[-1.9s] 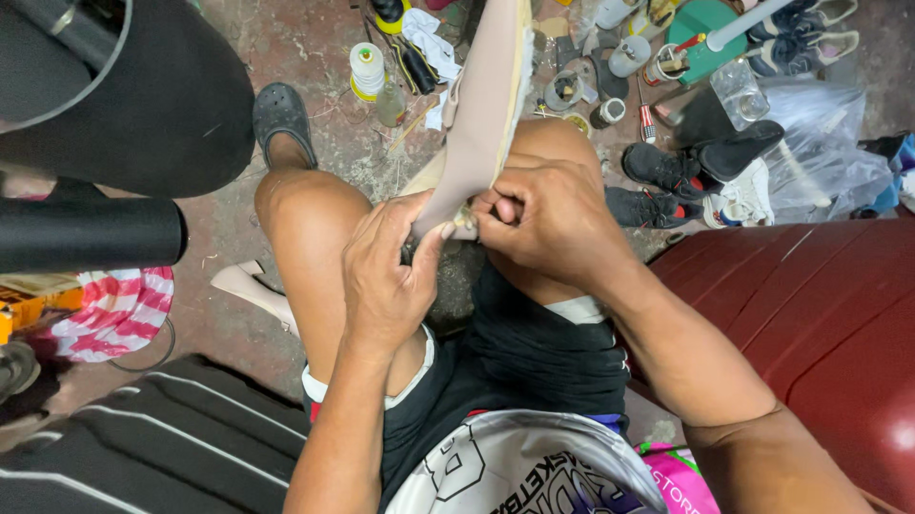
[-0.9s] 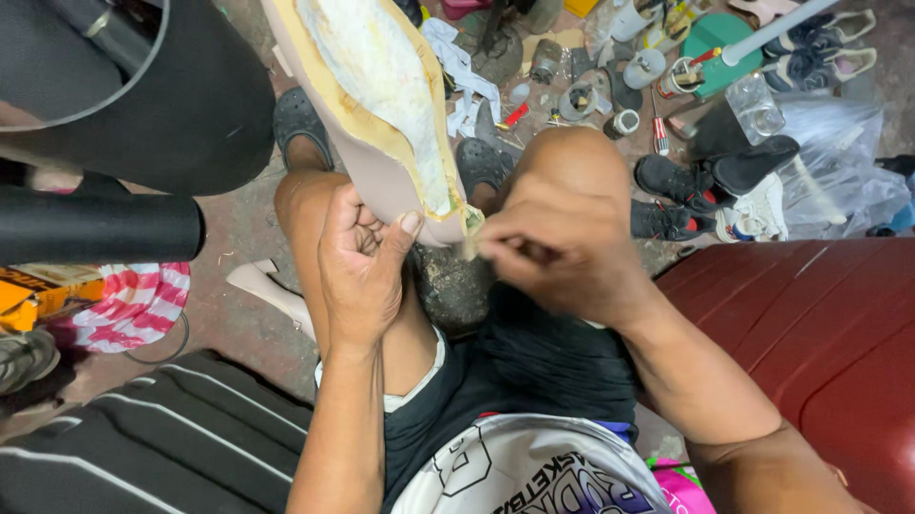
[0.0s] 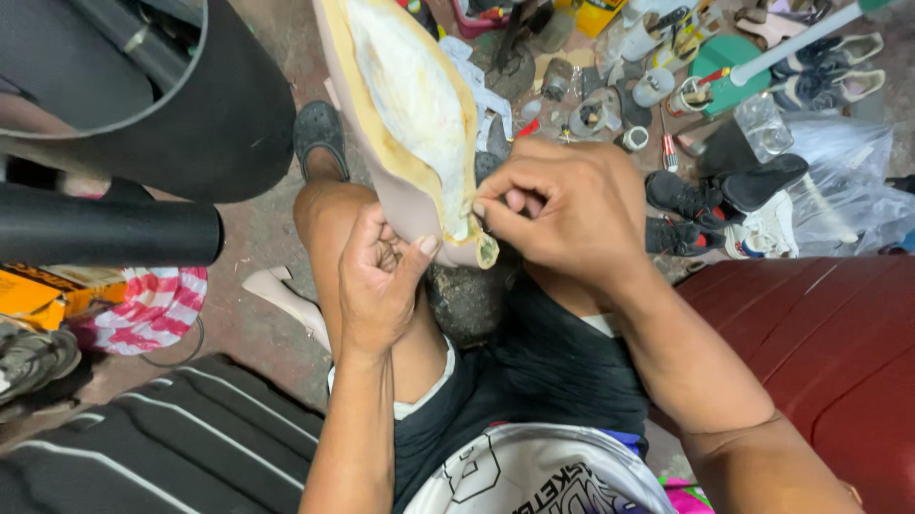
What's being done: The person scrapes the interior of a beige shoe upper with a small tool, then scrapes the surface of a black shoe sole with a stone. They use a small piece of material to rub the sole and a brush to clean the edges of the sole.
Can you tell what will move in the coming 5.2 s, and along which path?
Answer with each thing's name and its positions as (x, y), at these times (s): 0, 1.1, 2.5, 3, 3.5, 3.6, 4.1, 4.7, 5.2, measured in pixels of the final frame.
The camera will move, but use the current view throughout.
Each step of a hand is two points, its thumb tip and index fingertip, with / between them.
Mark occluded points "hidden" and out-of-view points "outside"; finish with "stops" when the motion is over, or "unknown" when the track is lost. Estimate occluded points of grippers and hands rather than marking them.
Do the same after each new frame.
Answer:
beige high-heeled shoe with glued underside: (412, 128) (411, 146) (246, 320) (293, 323) stops
small beige sponge piece: (473, 206) outside hidden hidden (557, 90) (541, 97) (510, 130) (511, 119) (486, 109)
small clear bottle: (410, 129) (410, 129) (410, 129) (410, 129) (410, 129) (410, 129) (410, 129) (440, 126) (457, 147)
left hand: (432, 240)/(418, 208) (405, 266)/(399, 220) (262, 327)/(253, 345) (196, 294)/(176, 290) (338, 96)/(323, 108) (347, 105)/(332, 118) (416, 136)/(393, 100) (460, 125)/(449, 92) (469, 145)/(467, 113)
right hand: (487, 208)/(489, 202) (508, 22)/(522, 23) (633, 102)/(635, 120) (737, 108)/(723, 132) (568, 83)/(568, 93) (553, 90)/(553, 96) (517, 128)/(517, 123) (515, 120)/(519, 117) (492, 110)/(496, 106)

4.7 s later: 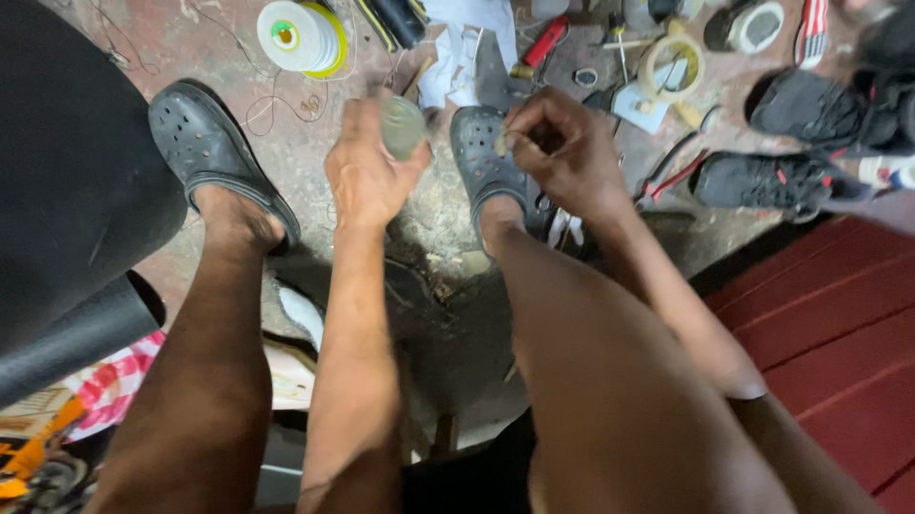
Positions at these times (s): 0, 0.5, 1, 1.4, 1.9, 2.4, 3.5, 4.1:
small beige sponge piece: (503, 143) (453, 133) (443, 148) (439, 149) (435, 147) (451, 123) hidden (694, 135)
small clear bottle: (400, 127) (434, 157) (419, 177) (415, 180) (416, 176) (339, 118) hidden (299, 217)
left hand: (422, 143)/(386, 90) (443, 182)/(429, 122) (430, 217)/(406, 161) (423, 220)/(399, 178) (425, 214)/(401, 179) (366, 135)/(316, 86) (37, 262)/outside (327, 323)/(297, 310)
right hand: (512, 140)/(517, 136) (465, 131)/(471, 122) (451, 144)/(450, 136) (448, 151)/(443, 141) (443, 145)/(441, 136) (459, 120)/(461, 119) (576, 165)/(575, 166) (711, 139)/(706, 139)

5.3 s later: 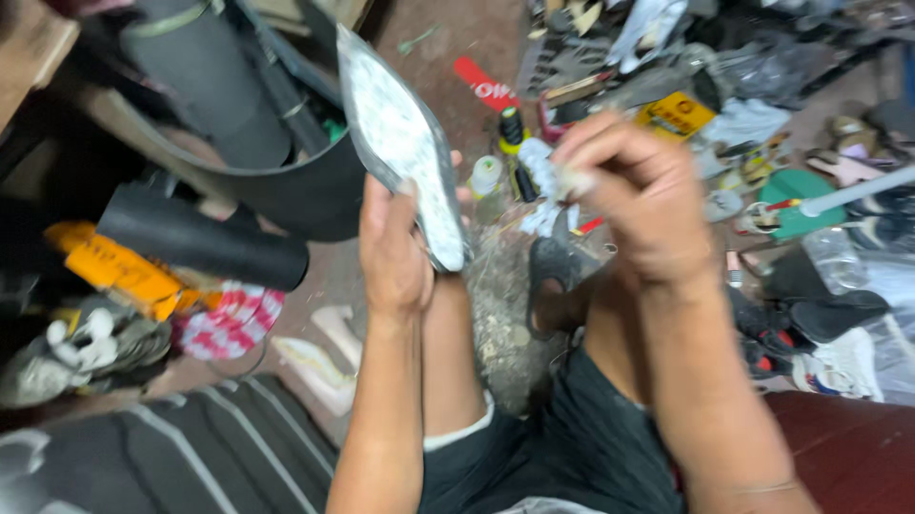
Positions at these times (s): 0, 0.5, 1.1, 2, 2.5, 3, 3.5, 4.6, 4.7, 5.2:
small beige sponge piece: (572, 183) (470, 223) (448, 247) (460, 236) (459, 241) (458, 246) (509, 290) (493, 340) (492, 348) (499, 355)
black pointed shoe sole: (402, 148) (452, 226) (437, 253) (452, 247) (449, 249) (445, 249) (419, 257) (432, 265) (457, 277) (432, 280)
white sole-shaped liner: (400, 144) (454, 222) (437, 251) (452, 245) (449, 247) (445, 247) (400, 260) (389, 259) (401, 262) (317, 202)
left hand: (409, 187)/(418, 150) (472, 254)/(425, 208) (479, 362)/(464, 324) (467, 338)/(455, 330) (454, 321)/(446, 319) (476, 342)/(466, 314) (460, 311)/(450, 299) (433, 269)/(425, 263) (394, 240)/(385, 233) (200, 138)/(202, 136)
right hand: (567, 184)/(570, 185) (477, 221)/(473, 218) (456, 242)/(452, 240) (466, 231)/(460, 230) (467, 237)/(464, 236) (464, 244)/(462, 243) (509, 281)/(507, 285) (504, 342)/(501, 338) (504, 348)/(501, 344) (508, 355)/(507, 352)

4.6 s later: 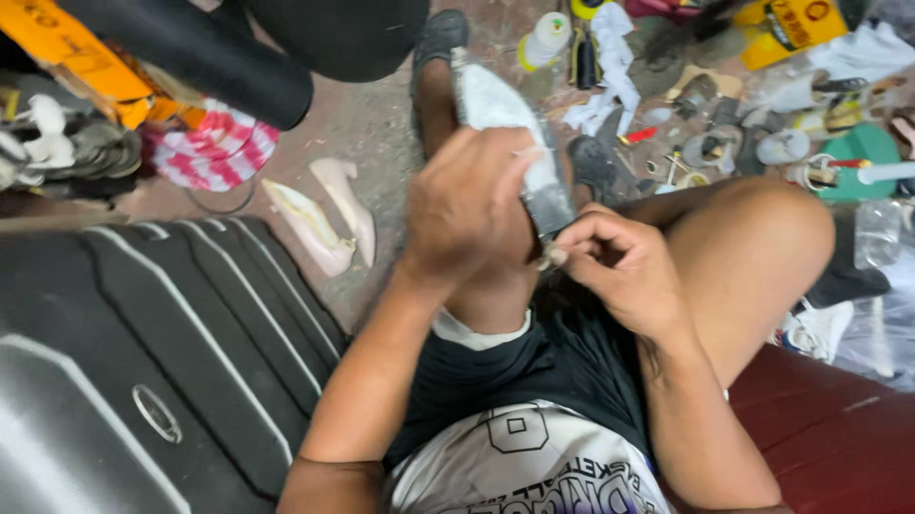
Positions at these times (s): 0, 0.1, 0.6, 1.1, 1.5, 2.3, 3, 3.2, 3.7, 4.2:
small beige sponge piece: (550, 257) (545, 265) (552, 275) (698, 250) (702, 262) (588, 188) (569, 148) (588, 138) (663, 98) (599, 162)
black pointed shoe sole: (515, 150) (527, 174) (501, 169) (680, 167) (686, 157) (566, 156) (561, 200) (553, 196) (573, 197) (553, 205)
white sole-shaped liner: (503, 117) (514, 128) (412, 8) (514, 84) (584, 254) stops
left hand: (532, 153)/(527, 141) (493, 99)/(486, 86) outside (507, 86)/(511, 82) (596, 140)/(632, 136) (528, 93)/(609, 74) (508, 103)/(614, 103) (513, 106)/(606, 110) (540, 122)/(607, 113) (527, 124)/(592, 155)
right hand: (562, 263)/(560, 258) (558, 269)/(557, 264) (561, 278)/(562, 274) (705, 254)/(712, 251) (706, 267)/(710, 264) (597, 201)/(610, 189) (578, 145)/(599, 137) (593, 132)/(612, 124) (675, 104)/(695, 97) (622, 153)/(637, 140)

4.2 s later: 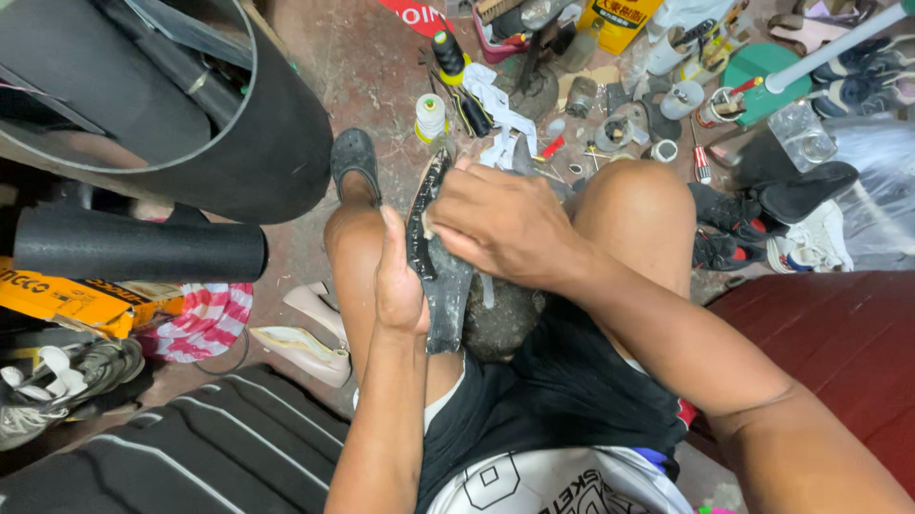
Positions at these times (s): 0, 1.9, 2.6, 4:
small beige sponge piece: (427, 224) (426, 197) (424, 199) (401, 238)
black pointed shoe sole: (443, 254) (428, 249) (404, 240) (403, 239)
left hand: (383, 205)/(454, 197) (385, 205)/(443, 190) (345, 214)/(401, 162) (333, 215)/(406, 171)
right hand: (443, 207)/(444, 195) (445, 211)/(430, 202) (448, 231)/(435, 220) (421, 258)/(410, 254)

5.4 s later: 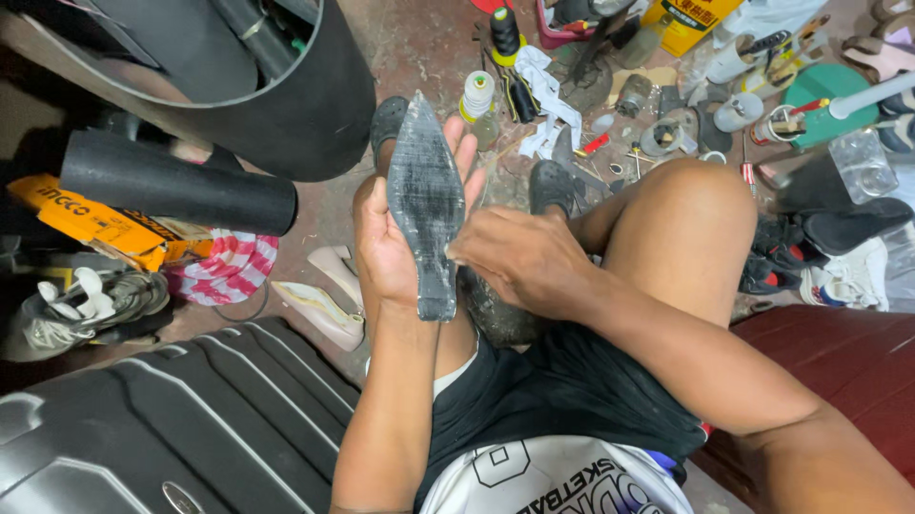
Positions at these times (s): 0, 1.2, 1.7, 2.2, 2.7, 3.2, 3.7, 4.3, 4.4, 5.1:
small beige sponge piece: (450, 251) (445, 196) (455, 225) (454, 224) (454, 224) (439, 265) (437, 240) (415, 243) (433, 281) (460, 235)
black pointed shoe sole: (426, 203) (457, 220) (463, 182) (446, 161) (427, 155) (407, 155) (399, 159) (380, 137) (382, 145) (400, 153)
left hand: (377, 181)/(429, 129) (404, 173)/(445, 134) (392, 188)/(452, 142) (409, 167)/(450, 127) (393, 164)/(439, 115) (365, 159)/(411, 117) (354, 161)/(392, 117) (344, 164)/(386, 113) (338, 161)/(381, 110) (356, 167)/(406, 115)
right hand: (469, 252)/(453, 237) (462, 203)/(458, 189) (466, 236)/(460, 225) (469, 246)/(463, 239) (474, 233)/(461, 222) (458, 262)/(446, 253) (460, 262)/(446, 250) (439, 261)/(429, 249) (448, 279)/(438, 269) (461, 239)/(448, 230)

